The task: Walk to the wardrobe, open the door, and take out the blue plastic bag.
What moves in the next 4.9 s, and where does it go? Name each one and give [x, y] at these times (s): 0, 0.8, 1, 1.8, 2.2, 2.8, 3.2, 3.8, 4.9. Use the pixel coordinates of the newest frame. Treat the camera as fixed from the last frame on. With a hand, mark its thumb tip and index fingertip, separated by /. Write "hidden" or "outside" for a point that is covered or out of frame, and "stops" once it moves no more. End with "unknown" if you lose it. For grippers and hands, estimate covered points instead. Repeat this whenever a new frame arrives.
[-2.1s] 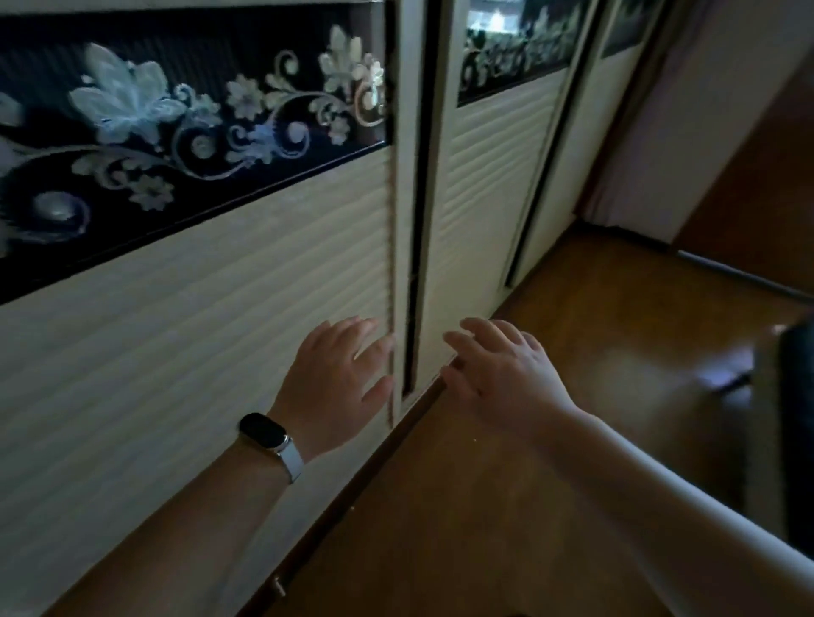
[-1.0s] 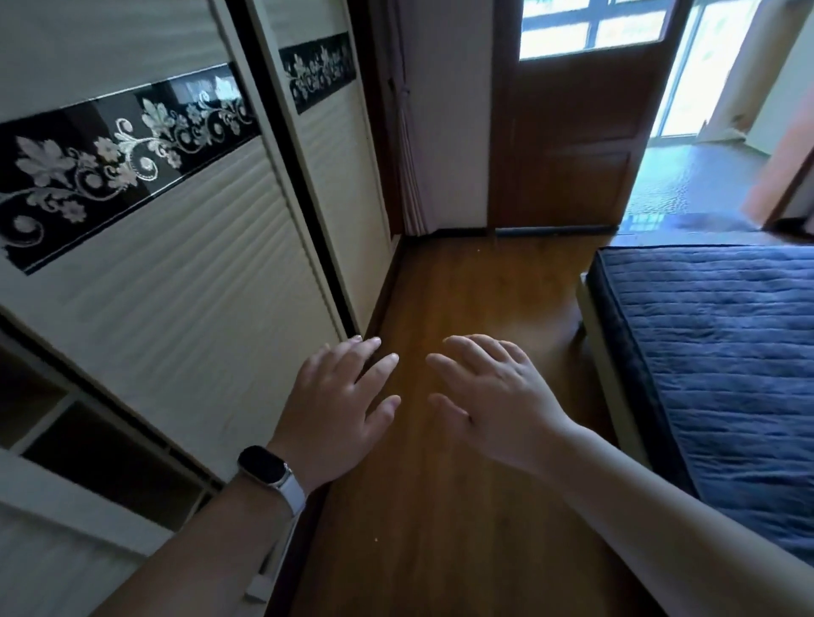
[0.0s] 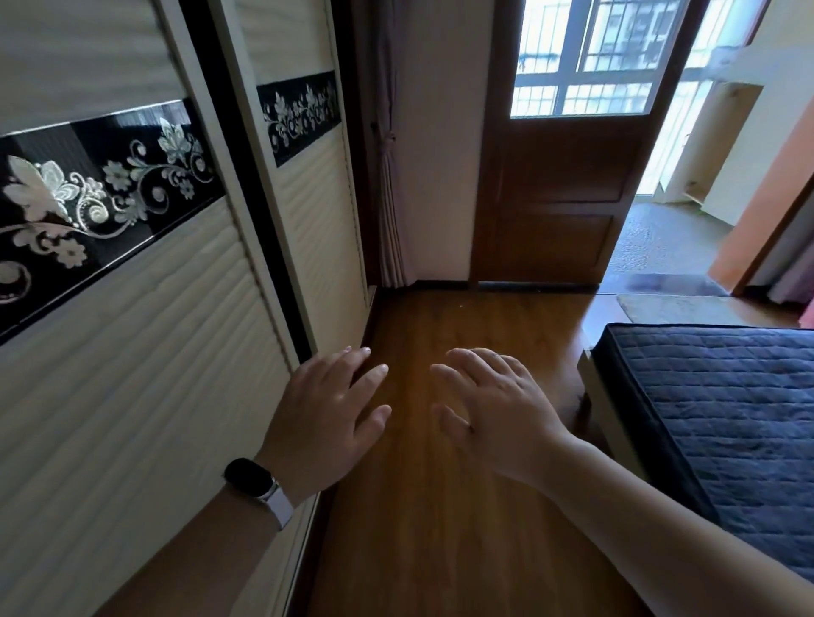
white sliding wardrobe door with black floral band: [300, 117] [300, 117] [300, 117] [300, 117] [300, 117] [301, 102] [306, 100] [324, 91] [339, 84]
left hand: [382, 408]/[376, 373] [435, 254]/[426, 240] [422, 243]/[410, 230] [334, 187]/[324, 176] [283, 139]/[270, 123] [257, 102]/[247, 76] [270, 99]/[260, 74] [290, 93]/[282, 71] [301, 109]/[295, 84]
right hand: [439, 404]/[440, 373] [466, 248]/[459, 238] [453, 235]/[445, 226] [355, 178]/[347, 173] [300, 156]/[293, 145] [263, 123]/[256, 97] [273, 119]/[268, 94] [289, 113]/[285, 89] [306, 108]/[300, 94]

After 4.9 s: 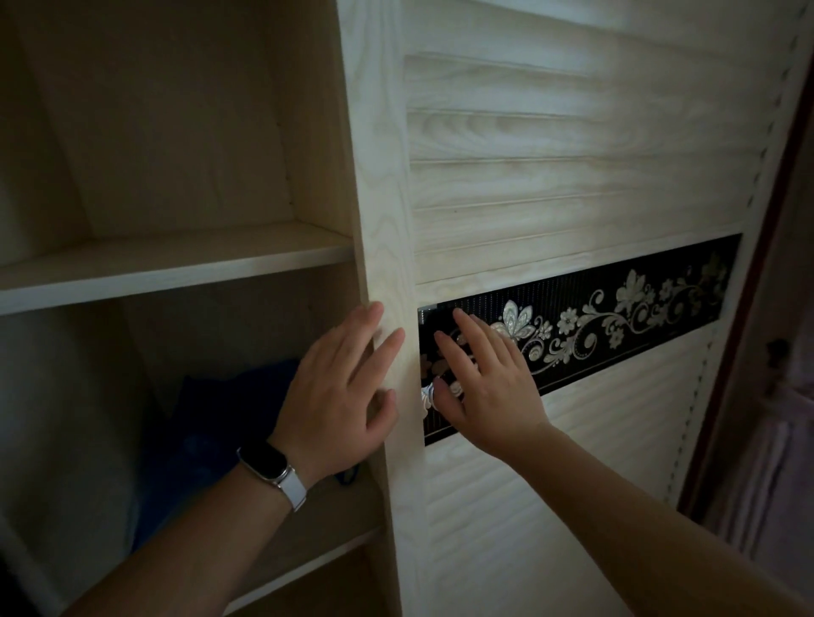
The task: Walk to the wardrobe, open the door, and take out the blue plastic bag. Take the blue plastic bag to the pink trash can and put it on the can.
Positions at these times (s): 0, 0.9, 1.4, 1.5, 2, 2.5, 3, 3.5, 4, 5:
blue plastic bag: [219, 426] [219, 426] [219, 426] [219, 426] [241, 417] [235, 432] [121, 529] outside outside hidden
left hand: [390, 389]/[396, 329] [179, 602]/[193, 553] [189, 566]/[148, 528] [193, 559]/[148, 526] [187, 559]/[167, 564] [195, 568]/[191, 564] [139, 606]/[140, 606] outside outside unknown
right hand: [438, 375]/[444, 335] [259, 562]/[286, 517] [291, 516]/[317, 498] [297, 504]/[324, 478] [323, 500]/[344, 487] [312, 510]/[317, 521] [252, 573]/[260, 584] outside outside unknown

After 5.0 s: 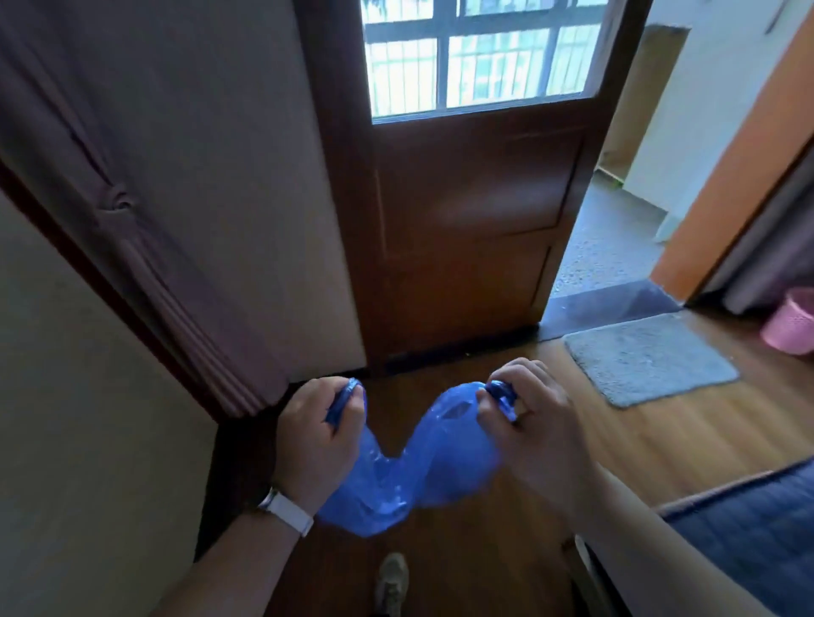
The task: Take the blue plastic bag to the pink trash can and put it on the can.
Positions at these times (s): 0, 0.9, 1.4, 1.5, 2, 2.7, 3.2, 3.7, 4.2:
blue plastic bag: [410, 464] [508, 236] [655, 203] [684, 199] [762, 165] [812, 117] outside outside outside
left hand: [353, 387]/[354, 402] [507, 236]/[505, 243] [634, 200]/[630, 204] [663, 201]/[661, 203] [741, 178]/[739, 187] [803, 144]/[800, 150] outside outside outside
right hand: [486, 388]/[492, 397] [581, 265]/[583, 280] [698, 221]/[700, 239] [728, 219]/[727, 236] [798, 200]/[795, 215] outside outside outside outside

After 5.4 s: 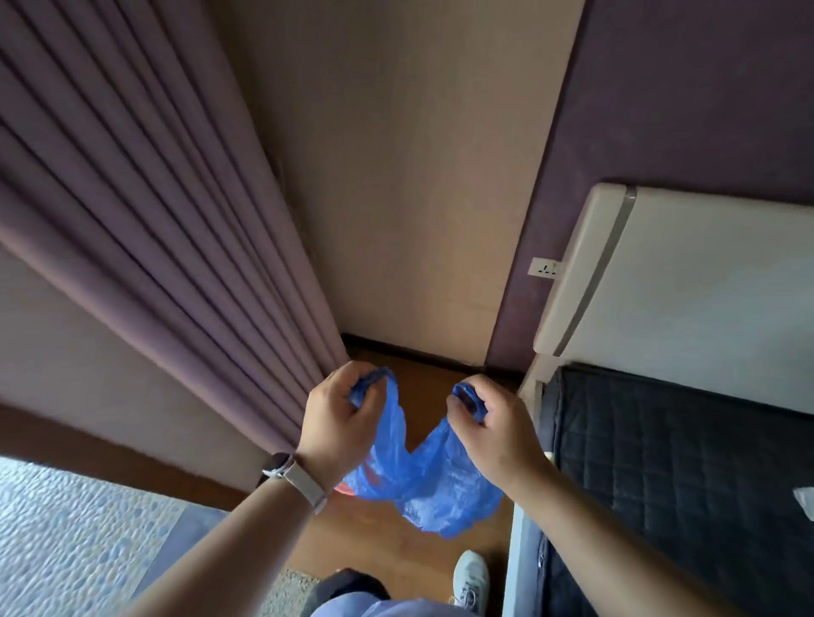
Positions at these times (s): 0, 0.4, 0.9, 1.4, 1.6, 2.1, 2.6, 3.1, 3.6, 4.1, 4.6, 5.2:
blue plastic bag: [422, 473] [424, 396] [340, 364] [307, 354] [324, 353] [342, 386] [333, 426] [327, 444] [338, 447] [350, 454] [343, 450] [356, 448]
left hand: [376, 381]/[382, 380] [370, 349]/[381, 345] [291, 332]/[294, 327] [270, 364]/[273, 362] [282, 366]/[288, 373] [302, 402]/[305, 398] [305, 439]/[309, 438] [318, 459]/[313, 457] [337, 471]/[321, 475] [360, 466]/[348, 466] [353, 471]/[347, 469] [349, 483]/[351, 493]
right hand: [452, 396]/[459, 410] [451, 348]/[460, 365] [353, 318]/[360, 324] [318, 321]/[327, 328] [332, 324]/[336, 325] [339, 350]/[342, 351] [327, 395]/[330, 398] [318, 419]/[326, 421] [367, 442]/[352, 421] [370, 455]/[361, 448] [360, 459]/[354, 463] [386, 443]/[367, 439]

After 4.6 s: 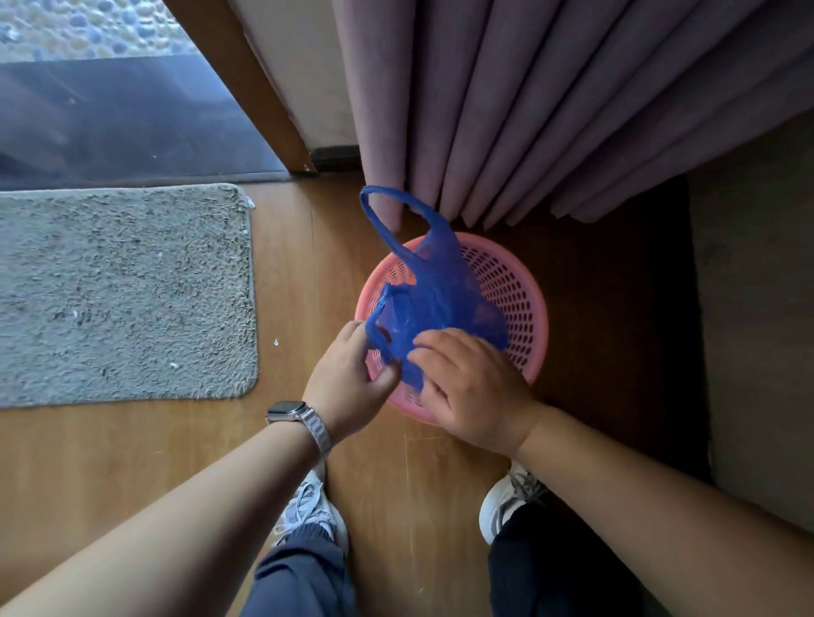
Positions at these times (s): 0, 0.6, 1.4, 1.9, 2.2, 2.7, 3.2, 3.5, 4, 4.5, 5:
blue plastic bag: [435, 312] [455, 332] [459, 404] [465, 359] [457, 332] [443, 332] [457, 361] [451, 367] [445, 366] [449, 365] [448, 306]
left hand: [398, 362]/[395, 342] [369, 361]/[351, 376] [382, 420]/[411, 400] [417, 387]/[429, 317] [406, 376]/[417, 287] [389, 359]/[403, 284] [384, 384]/[369, 381] [346, 400]/[345, 401] [346, 389]/[349, 393] [405, 388]/[412, 372] [393, 327]/[413, 259]
right hand: [430, 374]/[417, 356] [491, 389]/[482, 340] [472, 434]/[482, 434] [473, 410]/[473, 402] [430, 378]/[428, 378] [479, 343]/[484, 335] [519, 404]/[526, 398] [533, 420]/[523, 411] [528, 429]/[517, 414] [503, 395]/[493, 367] [484, 333]/[493, 262]

